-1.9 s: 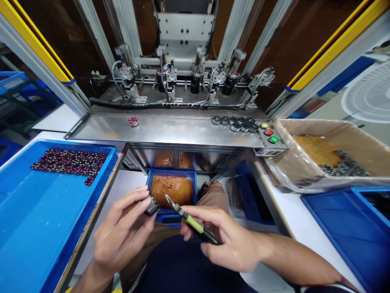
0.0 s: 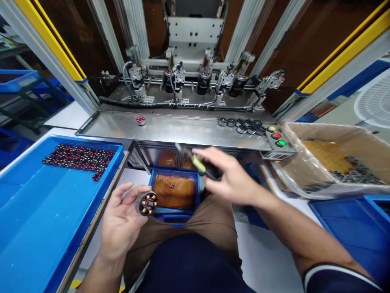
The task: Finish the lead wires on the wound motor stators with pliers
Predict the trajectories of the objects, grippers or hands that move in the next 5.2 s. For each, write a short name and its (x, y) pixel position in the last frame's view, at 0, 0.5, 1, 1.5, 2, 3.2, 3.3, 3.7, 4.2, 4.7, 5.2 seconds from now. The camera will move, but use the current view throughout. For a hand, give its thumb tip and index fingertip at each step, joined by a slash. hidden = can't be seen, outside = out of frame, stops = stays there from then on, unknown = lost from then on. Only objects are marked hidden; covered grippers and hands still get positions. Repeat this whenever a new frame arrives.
green and black cutting pliers: (199, 164) (187, 125) (186, 126) (183, 126) (184, 125) (191, 125) stops
wound motor stator: (147, 203) (134, 206) (134, 210) (78, 184) (81, 182) (91, 177) stops
wound motor stator: (141, 120) (141, 120) (141, 120) (141, 120) (141, 120) (151, 185) (157, 192) (164, 205) (163, 196) (169, 196) (166, 198)
left hand: (147, 211)/(133, 188) (129, 211)/(125, 184) (127, 220)/(119, 192) (87, 184)/(77, 176) (94, 184)/(87, 172) (152, 192)/(138, 172) (156, 198)/(145, 179) (169, 214)/(149, 184) (168, 203)/(151, 176) (170, 206)/(159, 177) (169, 207)/(155, 177)
right hand: (206, 176)/(190, 152) (187, 130)/(187, 123) (194, 120)/(196, 115) (185, 128)/(188, 128) (184, 128)/(188, 128) (167, 182)/(171, 186) (167, 198)/(172, 201) (204, 220)/(202, 218) (174, 225)/(169, 221) (183, 200)/(185, 203) (186, 218)/(190, 215)

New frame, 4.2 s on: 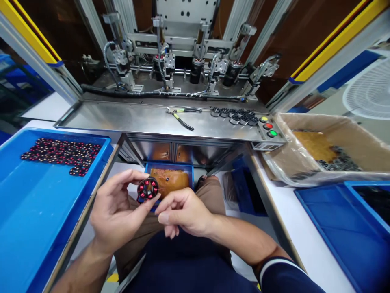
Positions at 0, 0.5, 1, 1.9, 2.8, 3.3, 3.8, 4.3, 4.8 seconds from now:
wound motor stator: (147, 190) (154, 189) (152, 192) (156, 196) (151, 199) (153, 201) (150, 201) (149, 207) (146, 206)
left hand: (154, 197)/(130, 169) (155, 199)/(141, 170) (155, 201)/(136, 170) (163, 204)/(160, 184) (158, 206)/(153, 188) (160, 210)/(153, 190) (159, 208)/(151, 188) (155, 212)/(152, 194) (155, 212)/(147, 193)
right hand: (157, 219)/(155, 215) (166, 193)/(171, 196) (172, 212)/(177, 208) (166, 202)/(176, 202) (164, 200)/(169, 190) (165, 187)/(171, 195) (165, 196)/(170, 204) (163, 211)/(160, 204) (162, 221)/(160, 222)

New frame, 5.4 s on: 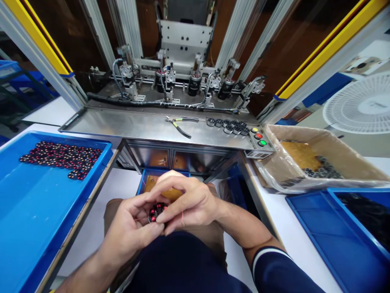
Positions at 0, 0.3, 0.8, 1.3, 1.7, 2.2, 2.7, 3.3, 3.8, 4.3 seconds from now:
wound motor stator: (157, 213) (158, 210) (155, 204) (158, 197) (160, 190) (161, 201) (160, 202) (160, 202) (162, 204) (163, 208)
left hand: (164, 222)/(166, 202) (164, 220)/(164, 198) (162, 212)/(151, 195) (159, 208)/(163, 190) (143, 204)/(157, 187) (153, 214)/(159, 194) (164, 217)/(155, 197) (162, 217)/(150, 192) (160, 218)/(153, 197) (152, 206)/(167, 200)
right hand: (163, 235)/(161, 225) (171, 224)/(168, 223) (170, 210)/(166, 206) (171, 197)/(169, 200) (173, 191)/(171, 199) (171, 201)/(170, 203) (172, 193)/(173, 202) (168, 192)/(169, 201) (169, 192)/(171, 201) (176, 214)/(171, 212)

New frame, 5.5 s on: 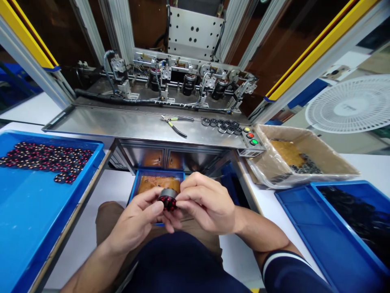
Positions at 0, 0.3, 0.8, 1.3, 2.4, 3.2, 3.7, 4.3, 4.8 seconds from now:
wound motor stator: (167, 199) (169, 212) (165, 196) (165, 192) (155, 188) (165, 190) (161, 189) (164, 194) (158, 204)
left hand: (164, 204)/(175, 204) (150, 202)/(162, 190) (161, 212)/(152, 189) (165, 205)/(173, 190) (157, 202)/(148, 192) (163, 204)/(161, 181) (160, 202)/(161, 182) (158, 204)/(164, 187) (152, 214)/(158, 199)
right hand: (179, 203)/(177, 204) (179, 198)/(177, 203) (178, 190)/(178, 197) (180, 190)/(180, 194) (182, 183)/(164, 196) (172, 203)/(175, 193) (167, 205)/(172, 201) (169, 206)/(177, 203) (165, 224)/(169, 208)

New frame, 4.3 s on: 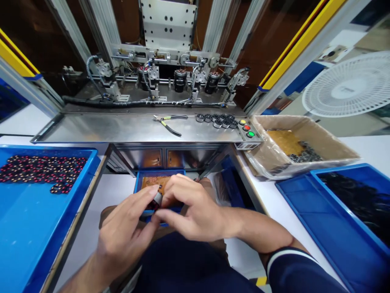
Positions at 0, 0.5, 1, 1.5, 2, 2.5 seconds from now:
green and black cutting pliers: (168, 123) (168, 123) (168, 123) (167, 130) (168, 166) (172, 237)
wound motor stator: (157, 200) (150, 211) (113, 215) (88, 225) (97, 227) (102, 211)
left hand: (153, 210)/(156, 192) (147, 221)/(150, 206) (112, 224)/(110, 205) (94, 227)/(95, 213) (95, 225)/(109, 206) (103, 218)/(106, 200)
right hand: (161, 213)/(170, 208) (156, 234)/(161, 215) (161, 135)/(162, 122) (168, 139)/(168, 129) unknown

